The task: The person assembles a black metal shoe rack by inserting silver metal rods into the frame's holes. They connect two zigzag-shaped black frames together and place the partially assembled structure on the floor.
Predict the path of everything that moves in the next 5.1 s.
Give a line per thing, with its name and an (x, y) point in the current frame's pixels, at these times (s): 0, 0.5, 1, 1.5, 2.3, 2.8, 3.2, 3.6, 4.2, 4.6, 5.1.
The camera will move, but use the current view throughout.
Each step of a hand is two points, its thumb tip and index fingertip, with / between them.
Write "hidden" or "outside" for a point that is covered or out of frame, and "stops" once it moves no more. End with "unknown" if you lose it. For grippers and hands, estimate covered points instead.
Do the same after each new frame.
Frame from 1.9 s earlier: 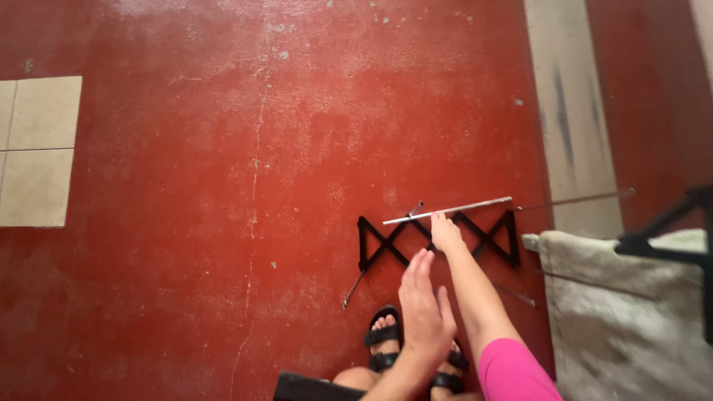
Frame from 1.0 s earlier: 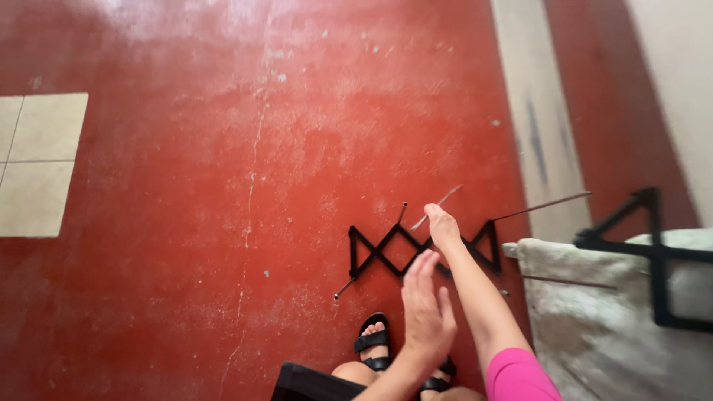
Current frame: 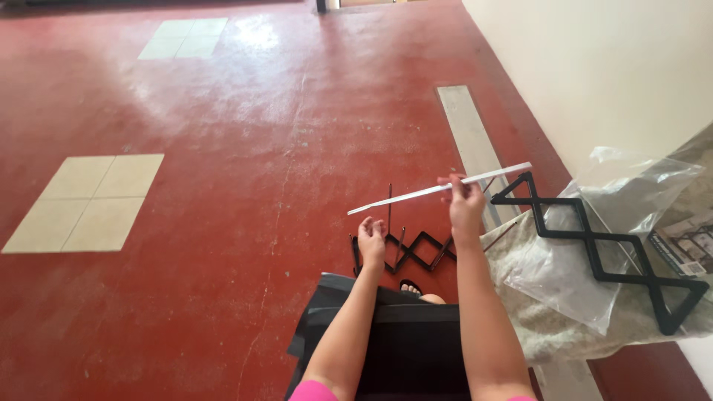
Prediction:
silver metal rod: (439, 188) (433, 211) (434, 214) (446, 217) (410, 196) (382, 222) (383, 225) (383, 226) (364, 210) (371, 212) (373, 219)
left hand: (377, 216)/(375, 210) (368, 208)/(382, 204) (376, 214)/(382, 210) (385, 215)/(389, 212) (368, 234)/(350, 224) (386, 254)/(358, 229) (390, 252)/(358, 228) stops
right hand: (456, 177)/(452, 176) (475, 206)/(467, 209) (473, 209)/(470, 211) (538, 214)/(523, 212) (430, 201)/(429, 199) (392, 223)/(392, 226) (393, 228)/(394, 231) (392, 228)/(392, 231) (361, 205)/(363, 208) (377, 205)/(378, 207) (376, 221)/(376, 222)

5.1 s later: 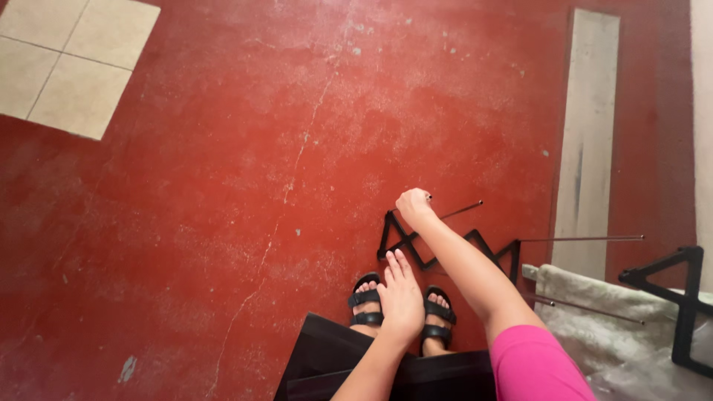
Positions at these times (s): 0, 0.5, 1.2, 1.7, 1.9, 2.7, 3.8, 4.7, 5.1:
silver metal rod: (410, 204) (416, 207) (408, 207) (420, 218) (418, 209) (410, 206) (412, 206) (455, 271) (455, 271)
black zigzag frame with rods: (449, 247) (449, 247) (449, 247) (449, 247) (449, 247) (447, 247) (437, 257) (448, 265) (448, 265)
left hand: (422, 291)/(393, 252) (422, 292)/(394, 252) (425, 296)/(395, 249) (413, 295)/(389, 246) (410, 293)/(389, 247) (415, 291)/(389, 247) (402, 286)/(379, 239) (424, 267)/(426, 249) (447, 385)/(444, 349)
right hand: (414, 210)/(413, 210) (420, 214)/(421, 215) (409, 211)/(412, 211) (411, 202)/(418, 188) (422, 197)/(426, 187) (418, 208)/(422, 203) (414, 199)/(415, 193) (630, 339)/(653, 333) (581, 327)/(593, 315)

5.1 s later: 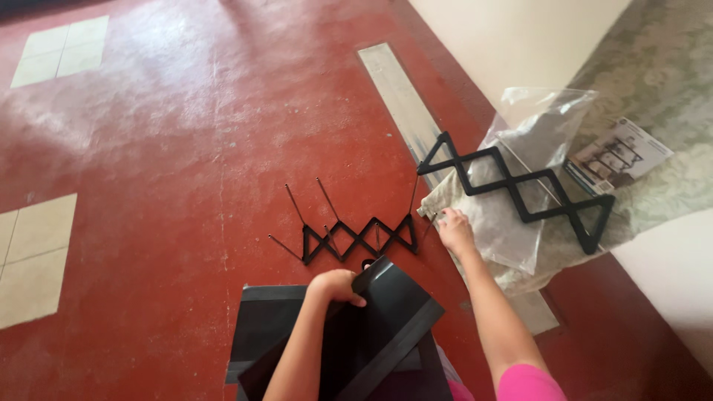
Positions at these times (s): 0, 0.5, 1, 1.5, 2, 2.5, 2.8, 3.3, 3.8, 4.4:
black zigzag frame: (510, 182) (510, 182) (496, 185) (436, 148) (351, 186) (339, 194) (320, 193) (308, 185) (328, 212) (348, 194)
stack of black fabric shelves: (345, 331) (344, 339) (338, 343) (347, 321) stops
left hand: (361, 305)/(354, 287) (362, 336)/(366, 288) (368, 324)/(363, 298) (366, 259)/(355, 232) (288, 226)/(296, 215) (283, 234)/(289, 232) (268, 226)/(272, 223) (261, 218)/(267, 212) (292, 215)/(288, 213) (299, 217)/(310, 215)
right hand: (440, 221)/(442, 210) (471, 214)/(478, 200) (513, 207)/(516, 205) (464, 169)/(469, 169) (399, 185)/(391, 202) (409, 188)/(398, 197) (484, 180)/(476, 186) (471, 208)/(442, 232) (464, 208)/(448, 205) (449, 186)/(446, 178)

